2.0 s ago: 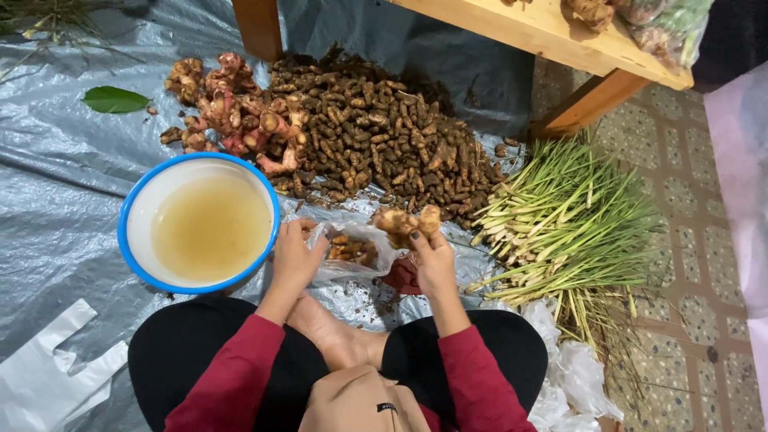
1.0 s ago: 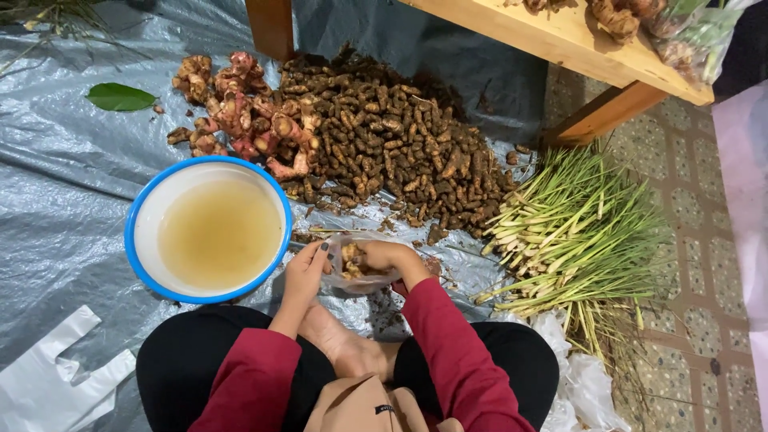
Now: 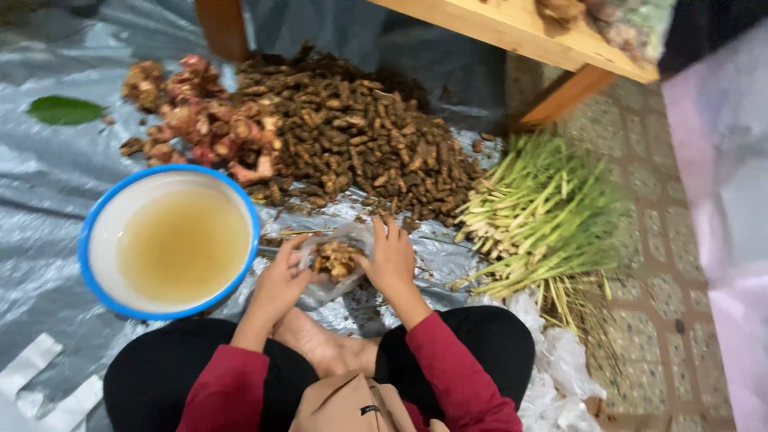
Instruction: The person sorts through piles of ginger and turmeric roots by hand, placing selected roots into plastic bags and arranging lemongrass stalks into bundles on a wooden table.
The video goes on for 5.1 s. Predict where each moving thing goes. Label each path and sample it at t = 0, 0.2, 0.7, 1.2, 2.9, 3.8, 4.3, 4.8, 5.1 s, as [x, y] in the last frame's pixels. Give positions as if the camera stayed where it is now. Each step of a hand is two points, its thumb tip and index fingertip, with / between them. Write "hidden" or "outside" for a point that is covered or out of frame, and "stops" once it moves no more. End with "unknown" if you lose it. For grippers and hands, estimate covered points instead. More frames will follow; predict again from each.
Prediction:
clear plastic bag of roots: [336, 262] [345, 261] [354, 255] [349, 256] [316, 265] [348, 259] stops
lemongrass stalk: hidden hidden hidden hidden [550, 210] [371, 175] [379, 184] [403, 195] [393, 177]
left hand: [308, 273]/[306, 238] [316, 270]/[320, 228] [325, 271]/[329, 233] [311, 285]/[309, 251] [321, 298]/[322, 279] [388, 273]/[395, 258] [377, 271]/[389, 258] [376, 273]/[390, 264] [367, 265]/[376, 263]
right hand: [356, 257]/[376, 219] [377, 248]/[378, 240] [403, 235]/[398, 237] [444, 259]/[439, 246] [522, 235]/[516, 235] [391, 293]/[384, 284] [446, 260]/[443, 256] [441, 267]/[439, 256] [444, 267]/[440, 257]

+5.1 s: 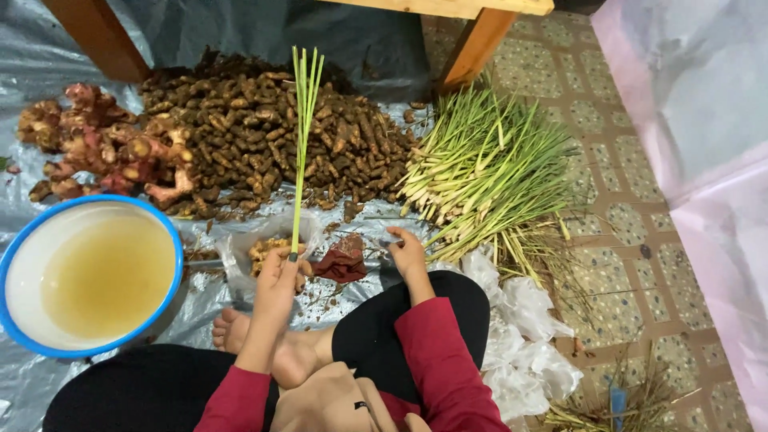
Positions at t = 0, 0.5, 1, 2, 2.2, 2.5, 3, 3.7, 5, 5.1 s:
dark red cloth: [341, 260] [341, 260] [334, 266] [367, 233] [363, 234] [366, 227] [373, 228] [362, 237] [370, 234] [359, 231]
lemongrass stalk: [300, 162] [288, 160] [293, 174] [361, 163] [357, 149] [353, 141] [360, 181] [290, 155] [352, 156] [357, 159]
left hand: [292, 255]/[302, 252] [285, 256]/[294, 249] [296, 263]/[300, 255] [354, 236]/[353, 225] [346, 230]/[343, 229] [351, 227]/[348, 223] [358, 256]/[356, 249] [335, 233]/[330, 233] [363, 239]/[354, 235] [369, 242]/[356, 234]
right hand: [392, 243]/[387, 233] [343, 263]/[351, 258] [346, 254]/[348, 248] [383, 232]/[374, 223] [383, 230]/[382, 225] [383, 229]/[384, 228] [401, 219]/[387, 216] [420, 219]/[395, 232] [381, 231]/[376, 208] [377, 236]/[373, 212]

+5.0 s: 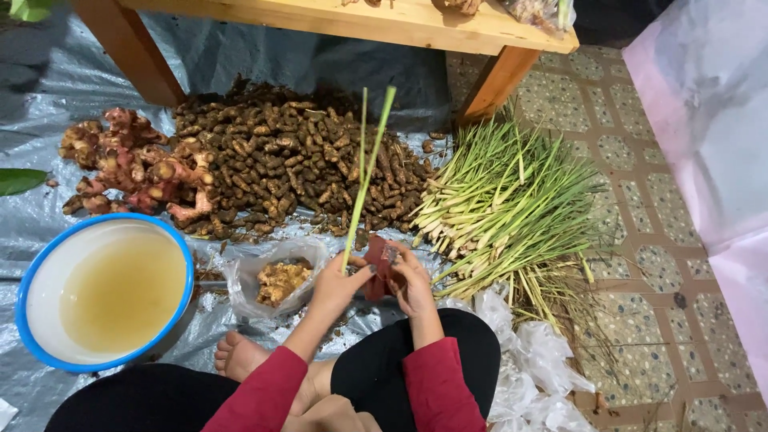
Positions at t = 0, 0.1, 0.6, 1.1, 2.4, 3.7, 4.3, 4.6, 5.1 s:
dark red cloth: [379, 266] [369, 263] [367, 275] [364, 277] [356, 272] [377, 280] [377, 284] [380, 277] [380, 274]
lemongrass stalk: [366, 186] [370, 189] [365, 181] [359, 181] [329, 182] [371, 215] [380, 230] [383, 232] [390, 238]
left hand: [373, 270]/[364, 265] [379, 273]/[367, 264] [351, 261]/[352, 255] [342, 260]/[342, 258] [352, 252]/[348, 251] [335, 286]/[353, 286] [339, 307]/[356, 290] [340, 314]/[350, 290] [344, 320]/[350, 293]
right hand: [391, 263]/[388, 239] [387, 268]/[384, 242] [392, 264]/[382, 251] [385, 256]/[381, 249] [347, 300]/[364, 244] [390, 281]/[385, 248] [390, 276]/[379, 237] [387, 271]/[381, 242] [387, 255]/[384, 245]

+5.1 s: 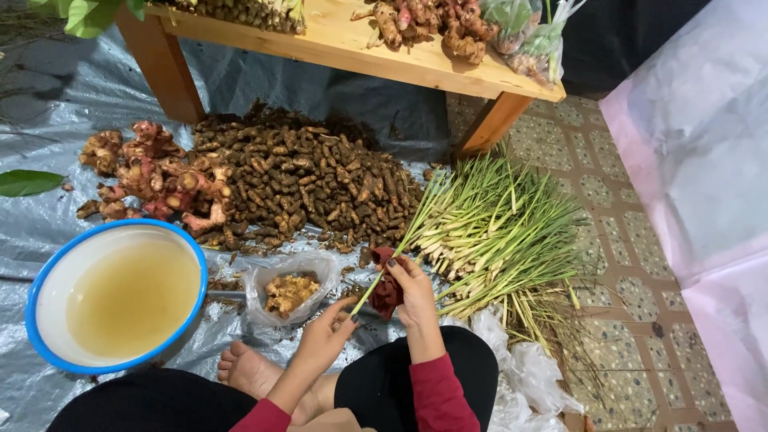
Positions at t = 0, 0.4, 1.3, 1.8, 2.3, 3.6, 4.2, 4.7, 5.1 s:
dark red cloth: [385, 283] [389, 277] [378, 287] [369, 289] [363, 296] [380, 273] [397, 247] [406, 233] [391, 246]
lemongrass stalk: [396, 250] [396, 249] [383, 218] [387, 205] [379, 201] [387, 236] [383, 245] [375, 252] [369, 242]
left hand: [350, 325]/[356, 300] [341, 333]/[357, 326] [341, 316]/[352, 308] [347, 306]/[356, 297] [349, 303]/[351, 297] [337, 333]/[336, 330] [330, 341]/[332, 337] [323, 347]/[325, 343] [325, 340]/[326, 334]
right hand: [393, 266]/[390, 256] [396, 259]/[391, 249] [378, 270]/[374, 262] [368, 276]/[365, 264] [357, 286]/[358, 272] [380, 252]/[378, 245] [399, 222]/[398, 220] [412, 199]/[412, 202] [413, 218]/[400, 217]

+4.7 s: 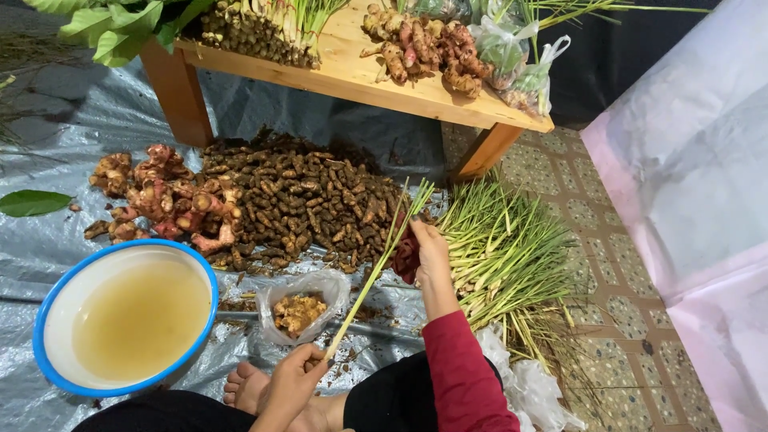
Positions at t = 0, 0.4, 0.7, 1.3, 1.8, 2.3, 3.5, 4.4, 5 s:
dark red cloth: [407, 252] [393, 265] [377, 280] [368, 284] [357, 299] [351, 307] [355, 322] [353, 326] [355, 345]
lemongrass stalk: [377, 271] [370, 261] [372, 255] [378, 231] [372, 226] [338, 225] [298, 214] [306, 218] [270, 216]
left hand: [325, 367]/[327, 363] [327, 360]/[328, 354] [334, 354]/[334, 349] [339, 329]/[346, 320] [339, 318]/[346, 323] [332, 275]/[333, 270] [323, 271]/[326, 257] [328, 277]/[338, 269] [306, 271]/[316, 262]
right hand: [413, 219]/[412, 223] [414, 238]/[401, 237] [386, 252]/[375, 250] [372, 261]/[367, 254] [352, 281]/[354, 275] [339, 303]/[341, 291] [343, 316]/[342, 304] [340, 310]/[343, 302] [349, 320]/[352, 313]

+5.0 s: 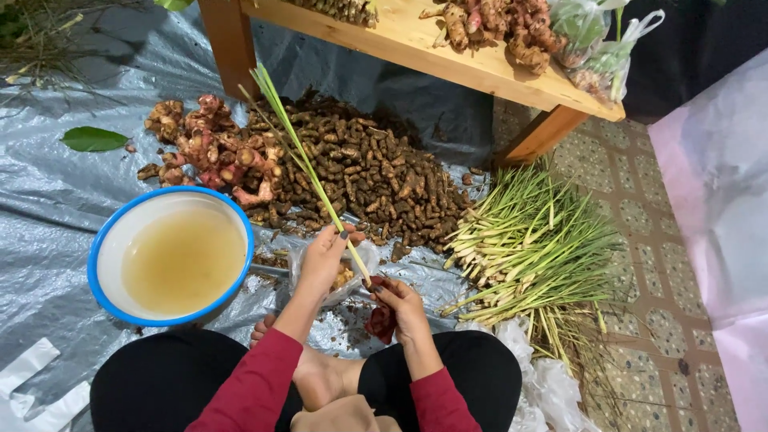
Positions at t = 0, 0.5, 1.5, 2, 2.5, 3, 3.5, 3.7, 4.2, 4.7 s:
clear plastic bag of roots: [335, 270] [335, 270] [328, 275] [336, 269] [349, 256] [349, 256] [346, 260] [349, 262] [332, 277] [332, 277]
dark red cloth: [382, 314] [380, 287] [371, 301] [409, 289] [463, 262] [472, 242] [470, 258] [471, 277] [434, 302] [399, 303]
lemongrass stalk: [313, 178] [325, 197] [355, 252] [360, 245] [378, 239] [389, 241] stops
lemongrass stalk: hidden hidden hidden hidden hidden hidden hidden hidden [493, 205] [401, 176]
left hand: [344, 235]/[354, 228] [338, 252]/[343, 242] [336, 262]/[338, 257] [340, 264]/[339, 255] [341, 267]/[345, 250] [354, 277]/[358, 261] [363, 275]/[365, 258] [372, 272]/[375, 254] [425, 262]/[434, 244] [375, 262]/[388, 244]
right hand: [378, 290]/[382, 283] [376, 285]/[384, 264] [367, 281]/[366, 275] [412, 262]/[405, 258] [479, 243]/[472, 242] [484, 226]/[478, 237] [481, 233]/[475, 236] [477, 252]/[470, 257] [442, 283]/[438, 286] [408, 284]/[404, 280]

